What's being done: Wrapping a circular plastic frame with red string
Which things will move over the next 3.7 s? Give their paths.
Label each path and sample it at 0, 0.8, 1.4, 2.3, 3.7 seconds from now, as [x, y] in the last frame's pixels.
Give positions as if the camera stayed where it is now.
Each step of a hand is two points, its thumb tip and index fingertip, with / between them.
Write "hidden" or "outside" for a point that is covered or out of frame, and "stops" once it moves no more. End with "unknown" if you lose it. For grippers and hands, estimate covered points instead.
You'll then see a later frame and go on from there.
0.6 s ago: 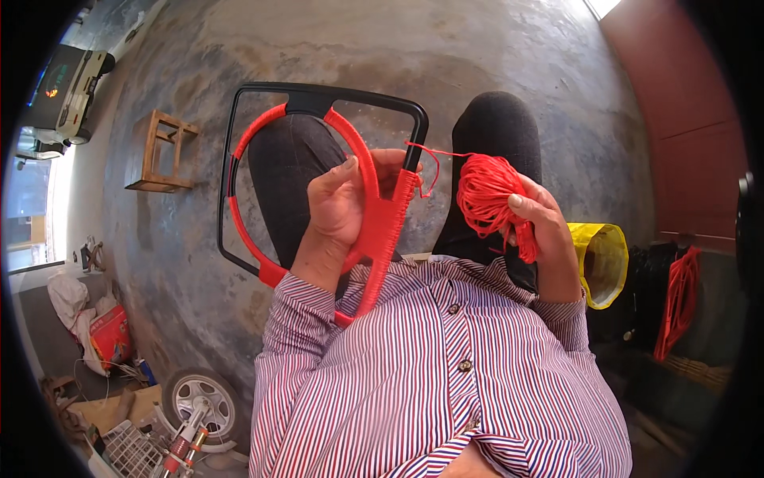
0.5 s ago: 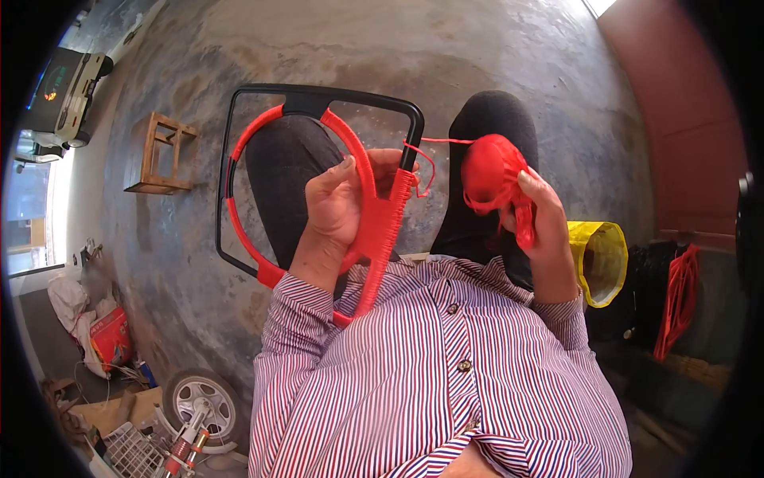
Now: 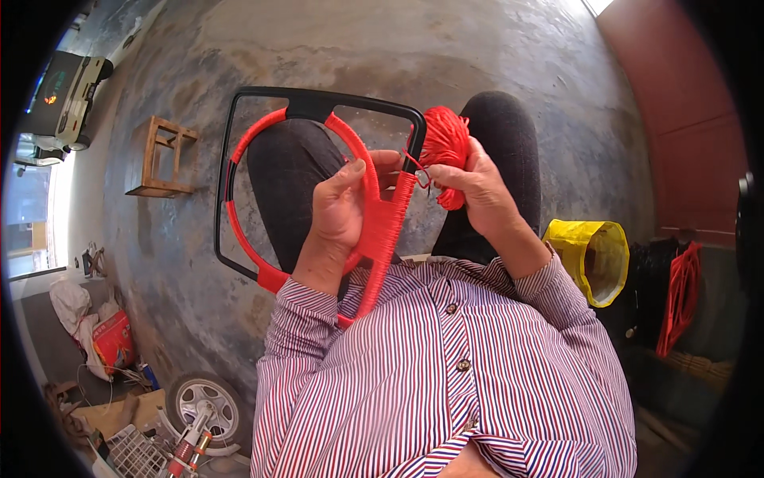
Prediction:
bundle of red string: [445, 146] [437, 155] [463, 128] [407, 130] [419, 166]
left hand: [354, 158]/[394, 154] [409, 182]/[414, 165] [405, 185]/[404, 177] [417, 181]/[399, 163] [383, 171]/[387, 170]
right hand: [432, 166]/[439, 137] [429, 193]/[430, 150] [474, 144]/[464, 120] [415, 151]/[406, 134] [415, 196]/[412, 158]

